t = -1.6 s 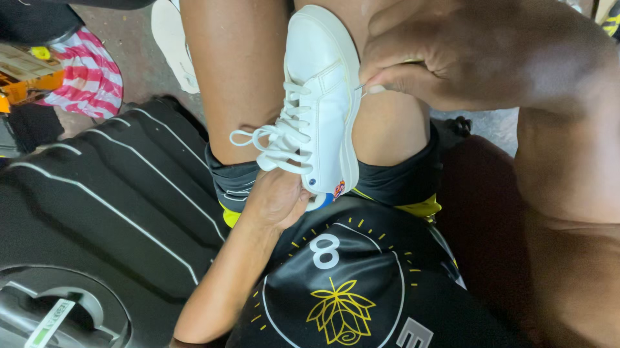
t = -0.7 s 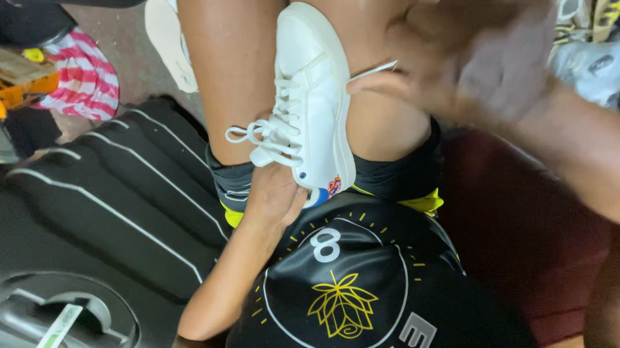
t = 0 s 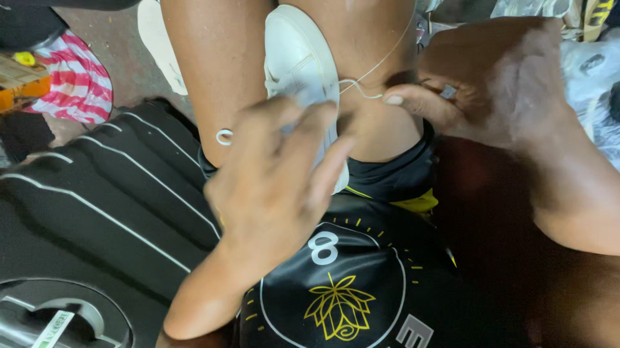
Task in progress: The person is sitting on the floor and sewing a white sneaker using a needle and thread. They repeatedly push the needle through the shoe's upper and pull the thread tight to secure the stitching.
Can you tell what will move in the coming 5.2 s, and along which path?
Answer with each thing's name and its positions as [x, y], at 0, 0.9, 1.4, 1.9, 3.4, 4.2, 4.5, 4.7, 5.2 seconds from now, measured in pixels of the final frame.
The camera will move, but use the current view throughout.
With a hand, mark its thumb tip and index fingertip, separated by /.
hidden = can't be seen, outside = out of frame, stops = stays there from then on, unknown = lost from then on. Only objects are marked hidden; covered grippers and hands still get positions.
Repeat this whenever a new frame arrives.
white sneaker with blue heel tab: [304, 97] [316, 106] [318, 103] [315, 104] [315, 110] [314, 110] [318, 104] [325, 97] [315, 98]
sewing awl needle with handle: [417, 92] [405, 99] [397, 92] [392, 87] hidden [381, 58] [382, 40] [378, 35] [367, 54]
thin white sewing thread: [360, 81] [373, 77] [371, 75] [370, 74] [359, 49] [371, 74] [375, 60] [257, 170] [250, 175]
left hand: [343, 145]/[324, 114] [366, 100]/[358, 81] [371, 107]/[361, 80] [359, 106]/[363, 78] [368, 131]/[318, 22] [284, 171]/[258, 160] [260, 173]/[260, 175] [219, 181]/[235, 184] [225, 207]/[228, 228]
right hand: [392, 102]/[448, 91] [383, 107]/[433, 89] [386, 105]/[438, 90] [389, 106]/[426, 92] [393, 93]/[392, 65] [360, 108]/[368, 39] [345, 80]/[364, 26] [338, 96]/[363, 21] [325, 96]/[346, 34]

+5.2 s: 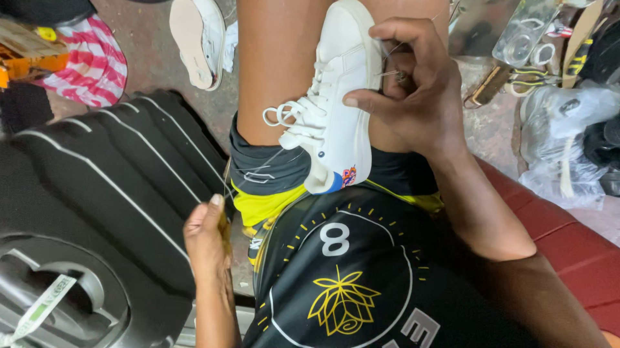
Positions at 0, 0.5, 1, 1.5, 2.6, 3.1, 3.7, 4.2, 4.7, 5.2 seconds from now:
white sneaker with blue heel tab: [341, 99] [352, 95] [326, 104] [325, 106] [323, 116] [309, 122] [311, 121] [314, 121] stops
sewing awl needle with handle: [395, 68] [406, 70] [402, 108] [416, 89] hidden [424, 90] [393, 85] [390, 83] [390, 81] [388, 70]
thin white sewing thread: [254, 170] [270, 158] [270, 158] [382, 89] hidden [394, 58] [424, 32] stops
left hand: [224, 196]/[224, 218] [311, 170]/[308, 147] [298, 139]/[313, 150] [307, 151]/[311, 135] [301, 159]/[313, 137] [313, 175]/[317, 145] [313, 168]/[303, 123] [319, 167]/[309, 123] [321, 166]/[313, 125] [330, 170]/[329, 132]
right hand: [349, 100]/[382, 46] [359, 91]/[394, 29] [377, 144]/[398, 45] [387, 92]/[397, 91] [390, 3]/[391, 30] [418, 88]/[408, 69] [390, 94]/[383, 66] [394, 96]/[383, 63] [400, 96]/[384, 64] [406, 95]/[392, 60]

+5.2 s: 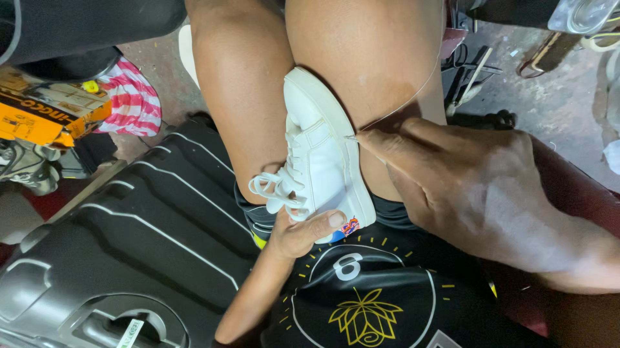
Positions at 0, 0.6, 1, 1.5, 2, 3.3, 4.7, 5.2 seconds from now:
white sneaker with blue heel tab: [323, 157] [323, 153] [326, 153] [325, 151] [348, 153] [351, 150] [322, 147] [330, 151]
sewing awl needle with handle: [368, 143] [358, 138] [354, 137] [345, 131] [417, 132] [428, 197] [377, 157] [370, 158]
thin white sewing thread: [397, 108] [397, 108] [397, 108] [397, 108] hidden [220, 237] hidden hidden
left hand: [337, 220]/[334, 172] [350, 212]/[349, 197] [353, 211]/[349, 211] [348, 206]/[354, 189] [319, 245]/[326, 230] [342, 206]/[359, 205] [318, 182]/[324, 141] [315, 194]/[330, 144]
right hand: [394, 165]/[369, 135] [389, 158]/[357, 131] [373, 147]/[365, 132] [363, 137]/[370, 132] [396, 132]/[409, 133] [410, 194]/[415, 171] [389, 167]/[378, 149] [387, 168]/[384, 152]

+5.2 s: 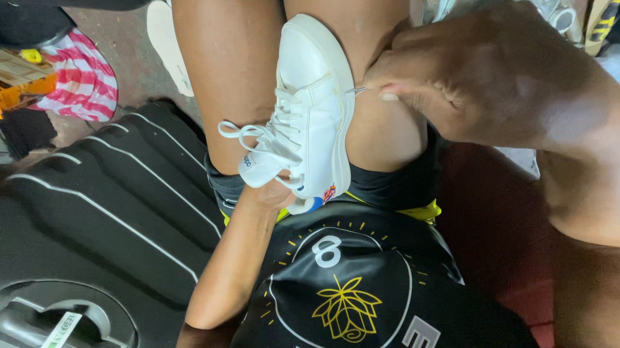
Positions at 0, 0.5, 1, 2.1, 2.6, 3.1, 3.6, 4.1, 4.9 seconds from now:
white sneaker with blue heel tab: [313, 114] [310, 112] [314, 115] [321, 113] [327, 117] [321, 117] [316, 123] [321, 112] [322, 109]
sewing awl needle with handle: [366, 89] [351, 87] [378, 86] [416, 87] [441, 99] [441, 80] [441, 59] [441, 34] [380, 39]
thin white sewing thread: hidden hidden [375, 74] [381, 74] [368, 107] [357, 87] [356, 77] [395, 62] [393, 52]
left hand: [298, 155]/[312, 111] [305, 144]/[310, 119] [300, 158]/[306, 126] [377, 102]/[388, 77] [333, 89]/[326, 39] [374, 133]/[344, 17] [366, 129]/[326, 11] [258, 185]/[239, 158] [292, 165]/[280, 162]
right hand: [383, 98]/[380, 83] [370, 103]/[372, 85] [367, 105]/[418, 81] [395, 105]/[440, 83] [388, 124]/[406, 115] [352, 100]/[354, 83] [455, 87]/[439, 43] [415, 92]/[419, 15] [343, 81]/[363, 18]

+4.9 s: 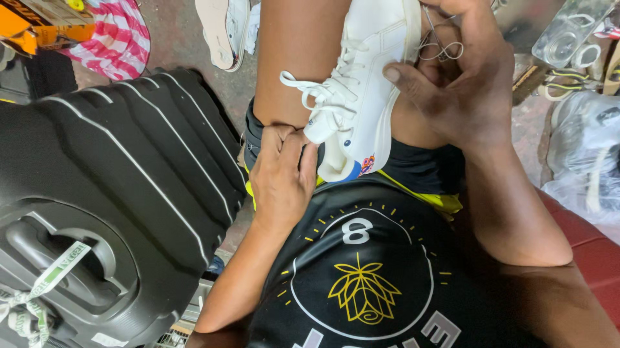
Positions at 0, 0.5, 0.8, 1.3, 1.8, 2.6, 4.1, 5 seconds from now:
white sneaker with blue heel tab: [366, 85] [361, 88] [363, 79] [356, 87] [343, 86] [349, 82] [341, 99] [348, 97]
sewing awl needle with handle: [434, 31] [424, 56] [430, 42] [419, 59] [431, 77] [468, 19] [415, 75] [417, 49]
thin white sewing thread: [438, 50] [276, 158] [413, 33] [413, 33] [413, 33] [425, 30] [466, 11] [466, 11]
left hand: [316, 143]/[306, 137] [250, 180]/[240, 209] [235, 188]/[223, 193] [324, 136]/[328, 137] [307, 129]/[318, 148] [322, 132]/[331, 122] [319, 133]/[307, 98] [335, 136]/[346, 112]
right hand: [388, 67]/[424, 7] [365, 78]/[408, 4] [374, 79]/[415, 7] [362, 82]/[408, 9] [390, 131]/outside [449, 12]/[436, 42] [416, 85]/[408, 58] [441, 84]/[425, 35]

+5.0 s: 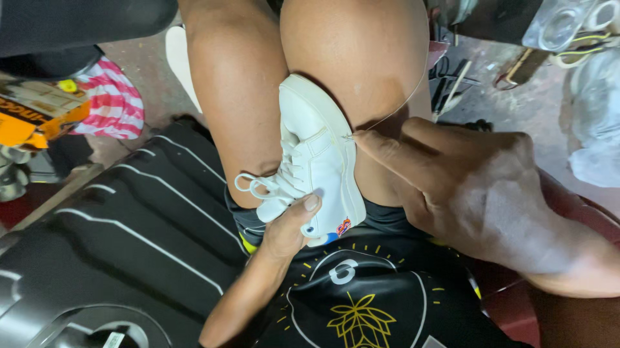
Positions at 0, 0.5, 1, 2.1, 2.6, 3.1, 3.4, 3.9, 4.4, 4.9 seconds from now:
white sneaker with blue heel tab: [319, 162] [320, 161] [329, 160] [341, 147] [338, 141] [325, 153] [328, 154] [322, 154] [324, 151] [324, 161]
sewing awl needle with handle: [363, 141] [349, 140] [389, 135] [436, 125] [400, 130] [373, 127] [372, 128] [365, 137] [360, 145] [395, 123]
left hand: [315, 200]/[326, 159] [326, 196]/[346, 170] [311, 226]/[326, 190] [307, 218]/[321, 217] [331, 170]/[340, 150] [330, 181]/[334, 140] [338, 194]/[338, 148] [326, 190]/[329, 148] [329, 177]/[330, 144] [317, 188]/[323, 153]
right hand: [396, 169]/[366, 132] [373, 149]/[367, 142] [369, 133]/[384, 136] [419, 122]/[411, 113] [400, 135]/[389, 119] [379, 136]/[376, 126] [381, 135]/[377, 125] [374, 148]/[370, 131] [371, 154]/[378, 139] [370, 149]/[439, 129]

